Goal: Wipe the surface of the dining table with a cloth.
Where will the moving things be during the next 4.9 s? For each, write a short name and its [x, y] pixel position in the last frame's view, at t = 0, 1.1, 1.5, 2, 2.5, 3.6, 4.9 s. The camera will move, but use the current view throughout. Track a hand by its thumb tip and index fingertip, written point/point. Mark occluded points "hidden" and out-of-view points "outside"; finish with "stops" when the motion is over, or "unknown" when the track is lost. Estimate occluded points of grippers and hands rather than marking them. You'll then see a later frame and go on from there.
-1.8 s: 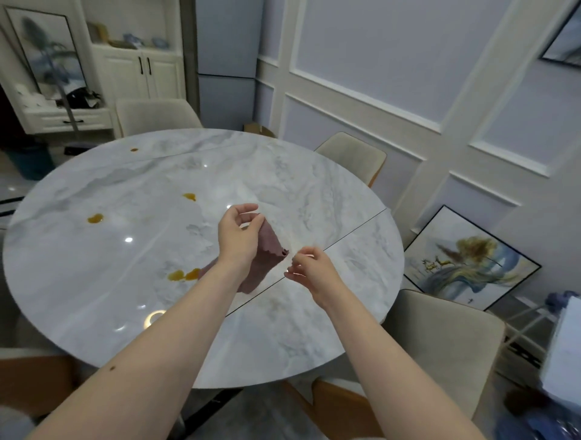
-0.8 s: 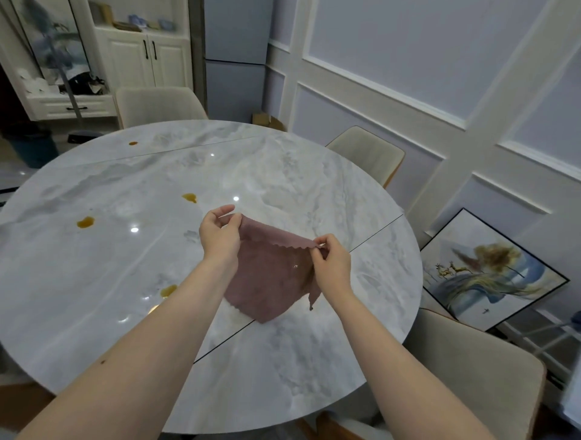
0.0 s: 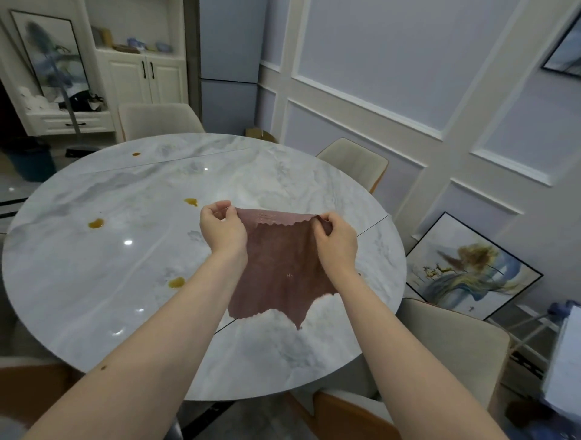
mauve cleaning cloth: [280, 263] [252, 298] [196, 277] [199, 284] [203, 302] [253, 262] [217, 252]
left hand: [228, 208]/[227, 203] [148, 288]/[140, 282] [131, 286]/[123, 275] [127, 285]/[123, 276] [119, 281]/[117, 274] [167, 242]/[159, 234] [161, 232]/[159, 235]
right hand: [318, 217]/[314, 222] [220, 287]/[236, 279] [166, 269]/[172, 252] [173, 275]/[181, 259] [186, 306]/[181, 290] [239, 245]/[259, 237] [202, 249]/[208, 234]

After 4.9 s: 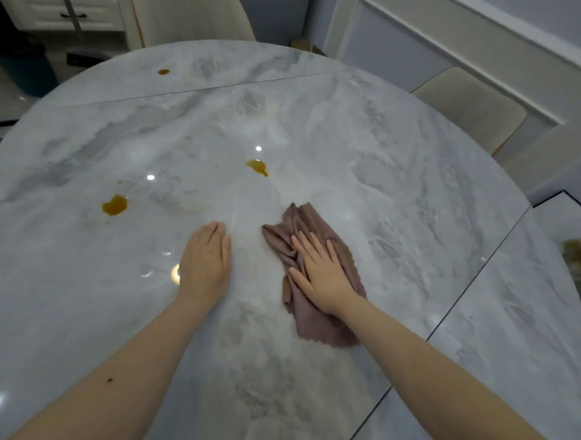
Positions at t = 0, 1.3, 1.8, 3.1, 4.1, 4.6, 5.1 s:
mauve cleaning cloth: [315, 272] [294, 191] [267, 212] [222, 229] [111, 176] [127, 266] [84, 196]
left hand: [225, 235]/[217, 230] [219, 195]/[209, 187] [215, 191]/[207, 181] [123, 268]/[119, 257] [55, 240]/[42, 220] [33, 252]/[15, 229] [14, 265]/[2, 245]
right hand: [291, 267]/[294, 235] [276, 183]/[274, 164] [239, 210]/[234, 188] [204, 237]/[223, 214] [118, 189]/[94, 169] [136, 298]/[118, 275] [74, 218]/[61, 197]

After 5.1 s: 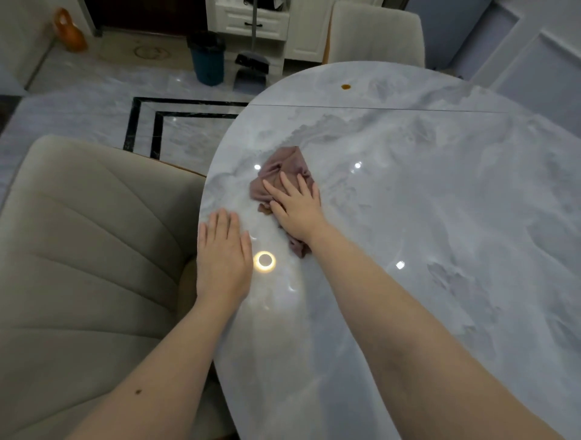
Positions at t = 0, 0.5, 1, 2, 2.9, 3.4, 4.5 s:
mauve cleaning cloth: [284, 186] [309, 309] [282, 255] [385, 237] [375, 169] [266, 178] outside
left hand: [244, 232]/[231, 212] [247, 247]/[239, 226] [233, 259]/[227, 235] [287, 228]/[275, 211] [293, 201]/[281, 187] [232, 206]/[222, 186] outside/[295, 385]
right hand: [273, 203]/[267, 182] [330, 341]/[308, 319] [276, 289]/[267, 259] [368, 246]/[368, 223] [358, 173]/[364, 156] [253, 204]/[248, 180] outside

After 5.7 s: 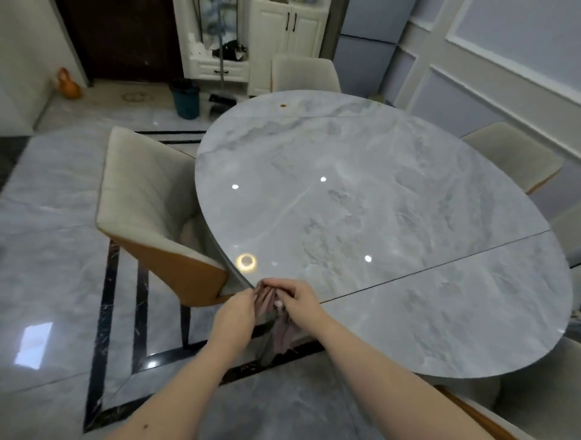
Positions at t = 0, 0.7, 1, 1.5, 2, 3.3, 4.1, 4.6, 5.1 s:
mauve cleaning cloth: [274, 311] [48, 164] [23, 119] [46, 63] [115, 49] [252, 91] [322, 135] [306, 117] [277, 113]
left hand: [257, 294]/[259, 301] [10, 128]/[31, 140] outside/[7, 98] [26, 36]/[38, 46] [114, 29]/[119, 41] [266, 85]/[259, 86] [315, 101]/[322, 106] [316, 97]/[322, 103] [308, 93]/[315, 97]
right hand: [280, 293]/[265, 285] [49, 134]/[33, 122] [21, 92]/[1, 78] [49, 46]/[37, 35] [121, 35]/[120, 28] [263, 84]/[271, 93] [326, 130]/[337, 134] [306, 114]/[317, 117] [283, 109]/[288, 119]

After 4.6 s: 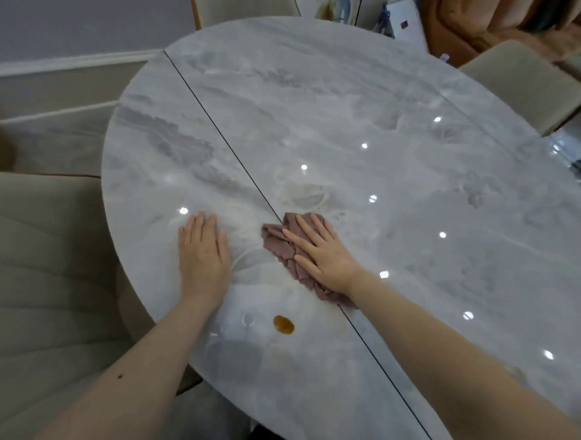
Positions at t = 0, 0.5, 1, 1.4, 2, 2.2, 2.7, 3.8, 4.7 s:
mauve cleaning cloth: [304, 253] [312, 331] [253, 232] [246, 297] [294, 379] [292, 339] [211, 212] [406, 389] [456, 402]
left hand: [219, 232]/[210, 220] [192, 259]/[186, 240] [186, 257]/[182, 236] [187, 255]/[181, 235] [192, 266]/[188, 247] [190, 265]/[187, 245] [182, 264]/[178, 247] [246, 296]/[233, 269] [249, 290]/[237, 265]
right hand: [296, 254]/[288, 230] [292, 319]/[318, 297] [237, 226]/[255, 201] [241, 295]/[231, 270] [285, 388]/[304, 330] [271, 340]/[290, 314] [194, 221]/[198, 195] [388, 388]/[401, 353] [440, 381]/[471, 374]

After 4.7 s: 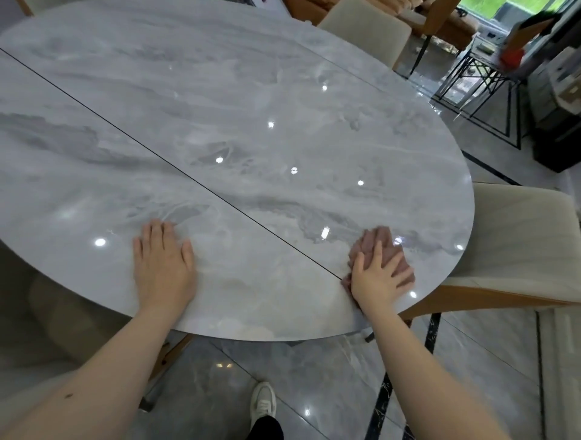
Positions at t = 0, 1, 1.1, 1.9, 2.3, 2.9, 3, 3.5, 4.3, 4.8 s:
mauve cleaning cloth: [377, 265] [162, 194] [154, 218] [225, 311] [212, 299] [185, 222] [189, 211] [224, 214] [229, 129] [270, 208]
left hand: [182, 241]/[163, 227] [105, 222]/[92, 209] [103, 227]/[92, 214] [182, 281]/[191, 279] [187, 256]/[191, 253] [131, 185]/[121, 177] [143, 186]/[122, 160] [181, 159]/[191, 198] [114, 53]/[137, 51] [199, 200]/[209, 199]
right hand: [362, 254]/[381, 242] [144, 206]/[142, 181] [138, 233]/[135, 208] [230, 290]/[218, 284] [232, 254]/[206, 267] [199, 190]/[189, 197] [199, 187]/[191, 197] [199, 188]/[206, 203] [302, 49]/[295, 43] [334, 195]/[328, 196]

